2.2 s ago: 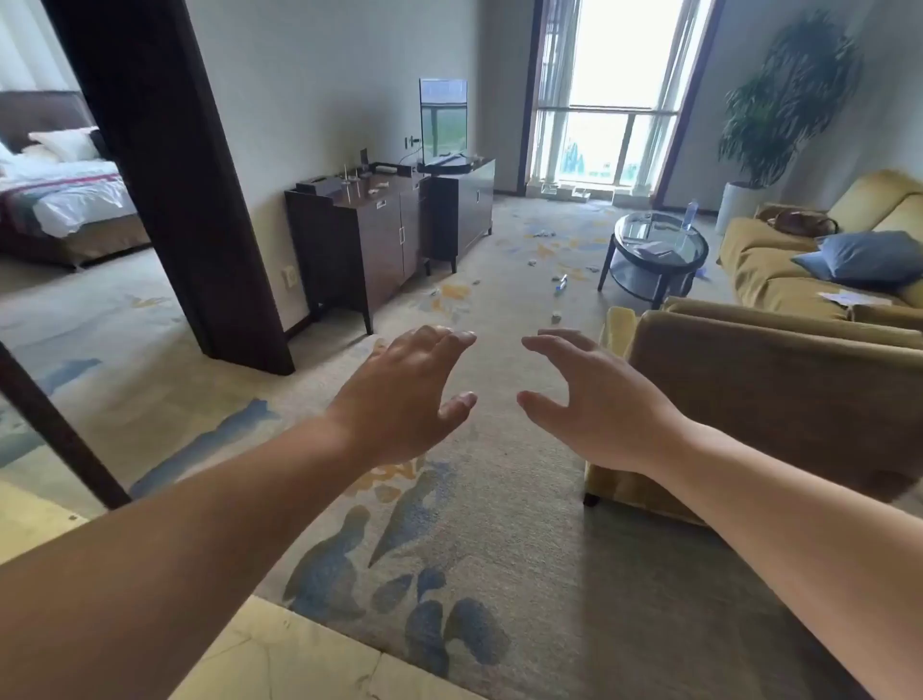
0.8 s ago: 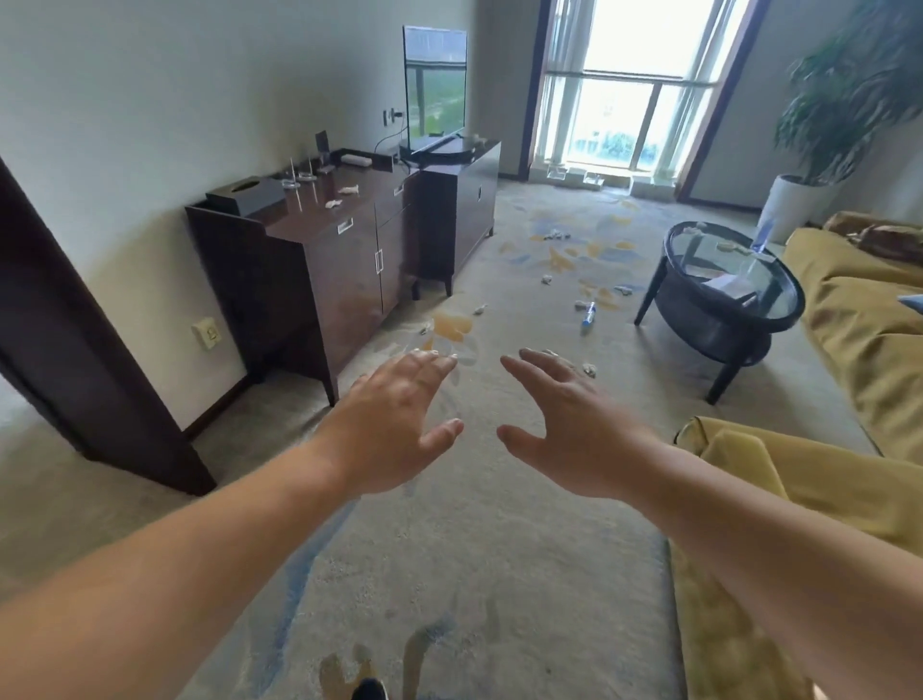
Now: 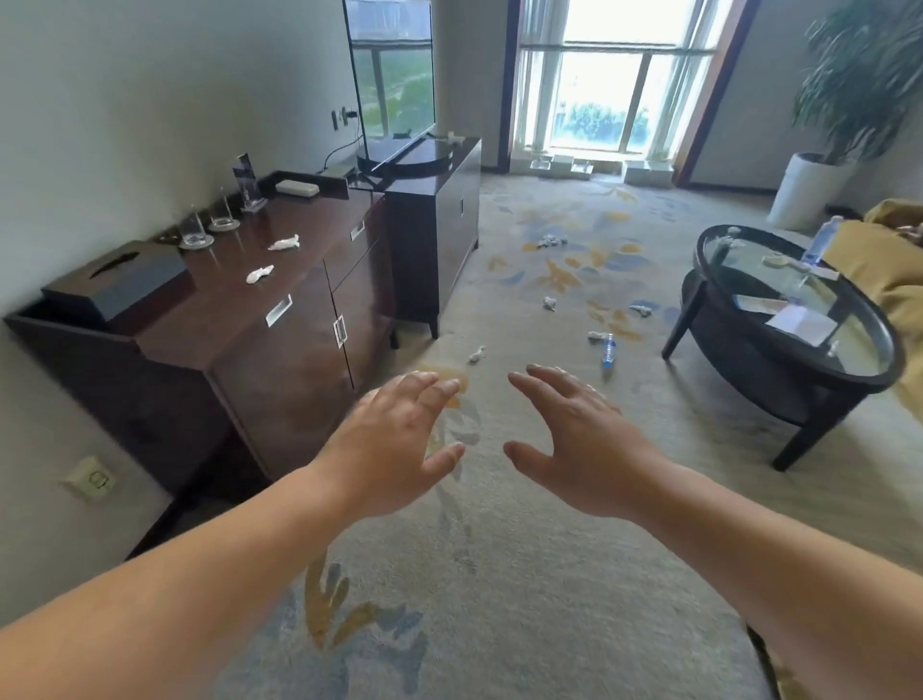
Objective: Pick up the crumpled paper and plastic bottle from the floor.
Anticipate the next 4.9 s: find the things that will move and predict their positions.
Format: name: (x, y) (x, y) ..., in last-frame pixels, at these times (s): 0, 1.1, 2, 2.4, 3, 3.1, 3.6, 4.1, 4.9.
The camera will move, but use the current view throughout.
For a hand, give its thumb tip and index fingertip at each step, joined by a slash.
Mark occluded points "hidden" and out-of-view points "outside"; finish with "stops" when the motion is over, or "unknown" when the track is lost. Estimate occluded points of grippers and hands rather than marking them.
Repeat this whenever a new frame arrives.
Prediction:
twisted white paper: (476, 354) (476, 354) (476, 354) (476, 354) (476, 354) (476, 354) (476, 354) (502, 342) (592, 308)
left hand: (465, 438)/(458, 370) (442, 221)/(441, 205) (442, 224)/(441, 217) (445, 293)/(440, 290) (418, 387)/(419, 384) (415, 394)/(419, 392) (475, 356)/(480, 348) (496, 343)/(495, 342) (590, 306)/(592, 304)
right hand: (500, 440)/(508, 361) (456, 218)/(461, 201) (452, 217)/(456, 210) (461, 271)/(463, 266) (453, 354)/(455, 350) (454, 356)/(455, 352) (479, 348)/(483, 344) (498, 335)/(504, 332) (594, 298)/(604, 299)

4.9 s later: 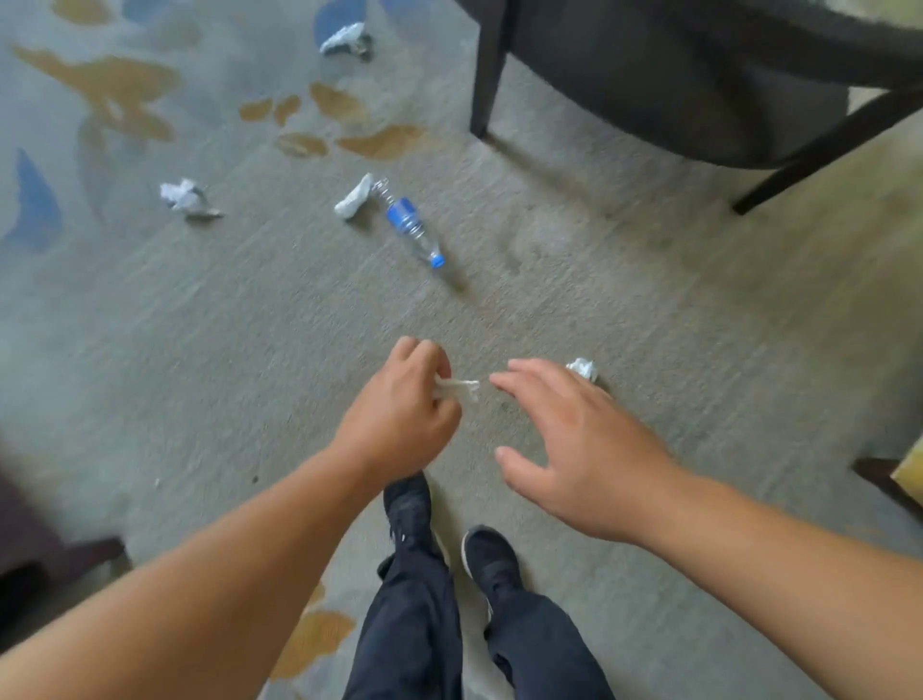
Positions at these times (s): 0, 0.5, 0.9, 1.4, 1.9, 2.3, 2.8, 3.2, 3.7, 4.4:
twisted white paper: (456, 388) (524, 358) (527, 360) (461, 301) (205, 138) (247, 8) (177, 111) hidden hidden hidden
crumpled white paper: (581, 371) (581, 371) (564, 376) (491, 325) hidden hidden hidden hidden hidden hidden
left hand: (447, 392)/(445, 381) (510, 356)/(514, 353) (517, 354)/(524, 353) (445, 311)/(451, 299) (196, 162)/(172, 170) (231, 23)/(212, 25) (164, 122)/(159, 117) (193, 202)/(194, 202) (279, 157)/(288, 140) (346, 197)/(353, 191)
right hand: (490, 442)/(487, 363) (559, 382)/(565, 347) (566, 390)/(562, 367) (508, 313)/(488, 318) (306, 133)/(300, 150) (312, 14)/(286, 17) (236, 87)/(231, 90) (251, 138)/(247, 138) (300, 120)/(297, 120) (360, 186)/(388, 173)

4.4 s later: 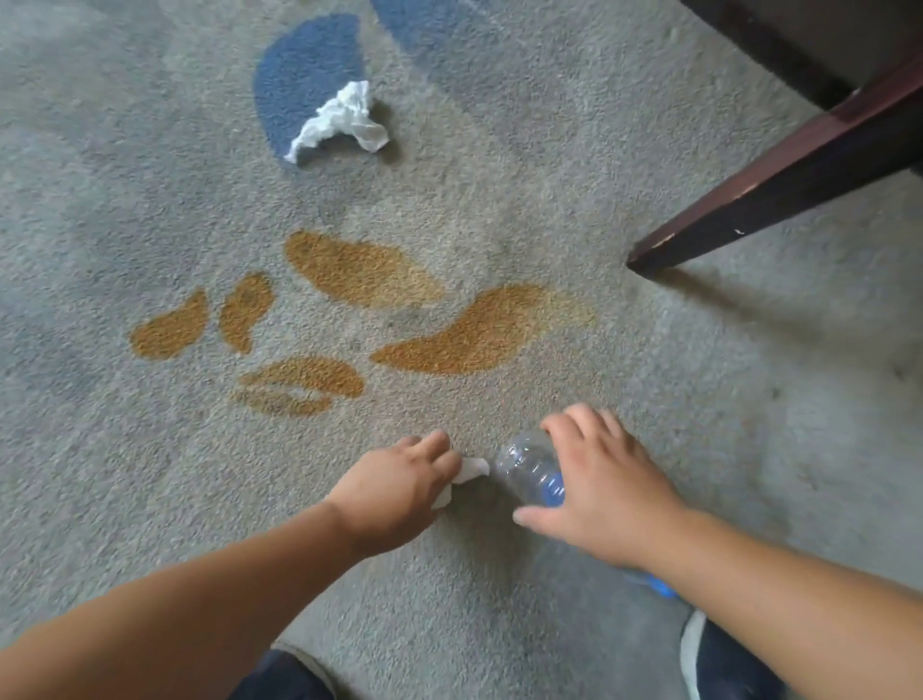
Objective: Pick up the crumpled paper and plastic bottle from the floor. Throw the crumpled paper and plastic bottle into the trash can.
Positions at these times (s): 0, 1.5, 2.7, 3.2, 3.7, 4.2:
clear bottle with light blue label: (541, 476) (474, 282) outside hidden hidden hidden
left hand: (449, 492)/(453, 464) (354, 179)/(363, 139) outside unknown
right hand: (511, 511)/(540, 432) (451, 314)/(498, 243) unknown

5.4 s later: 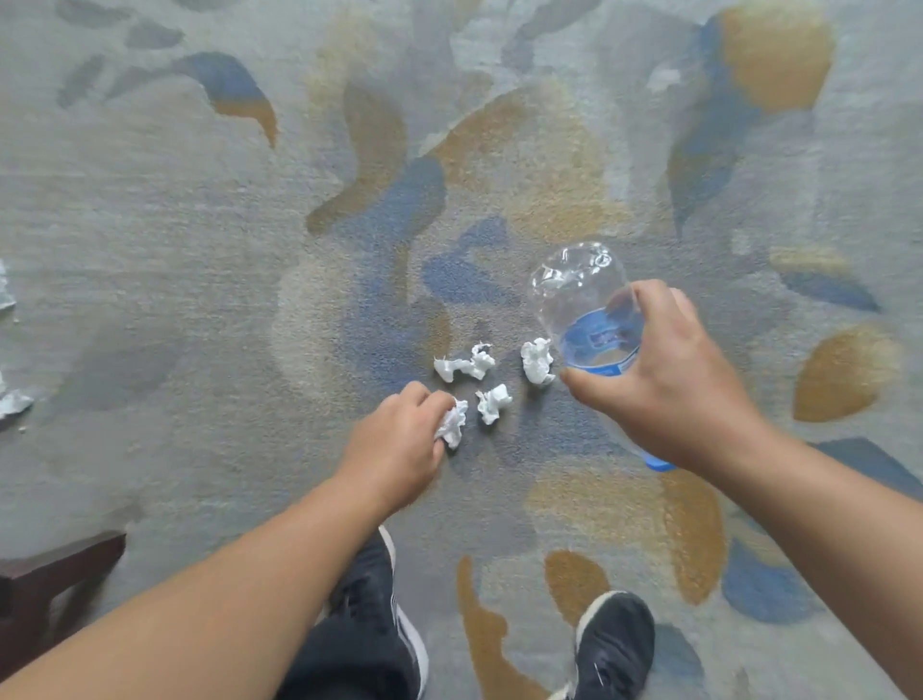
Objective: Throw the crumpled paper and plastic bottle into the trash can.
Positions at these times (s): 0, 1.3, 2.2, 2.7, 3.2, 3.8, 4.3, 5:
clear bottle with light blue label: (594, 325) (584, 304) (583, 276) outside hidden hidden outside outside
crumpled white paper: (538, 361) (538, 361) (501, 346) outside hidden hidden outside outside
left hand: (437, 432)/(449, 405) (472, 387)/(478, 347) (495, 347)/(490, 335) outside unknown
right hand: (560, 369)/(604, 314) (555, 341)/(584, 297) (557, 313)/(589, 263) unknown

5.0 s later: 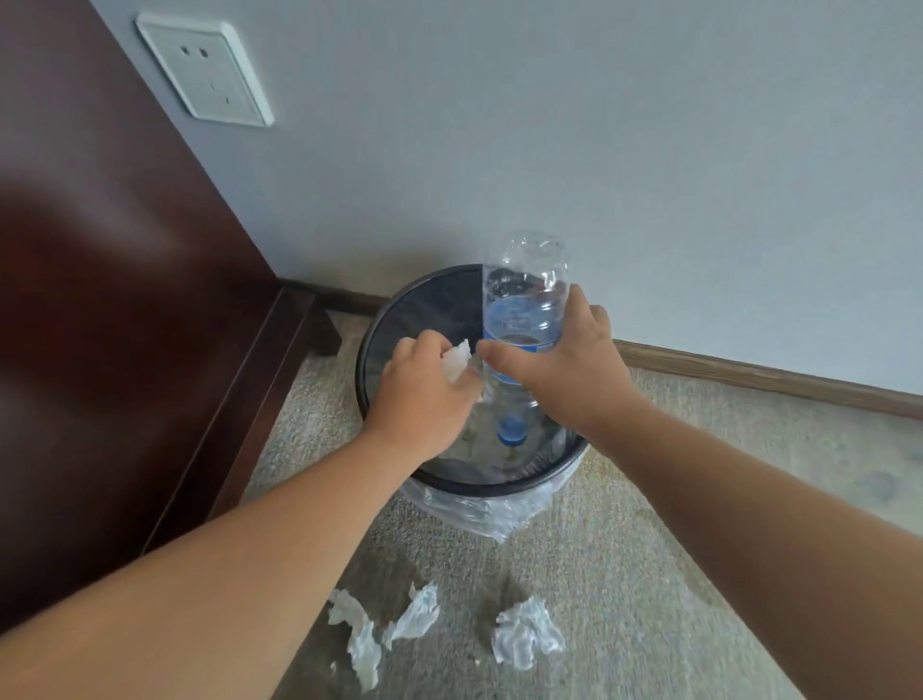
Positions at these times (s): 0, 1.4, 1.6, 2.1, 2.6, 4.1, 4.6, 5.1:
clear bottle with light blue label: (522, 325) (486, 382) stops
left hand: (478, 365)/(455, 357) (365, 656)/(370, 631) (371, 664)/(367, 601) (352, 654)/(359, 616) (412, 642)/(420, 618) (481, 319)/(465, 324) (441, 319)/(391, 274) unknown
right hand: (477, 347)/(526, 299) outside/(501, 622) outside/(485, 618) (501, 660)/(487, 590) (504, 656)/(490, 585) (488, 340)/(500, 322) (559, 226)/(560, 189) unknown

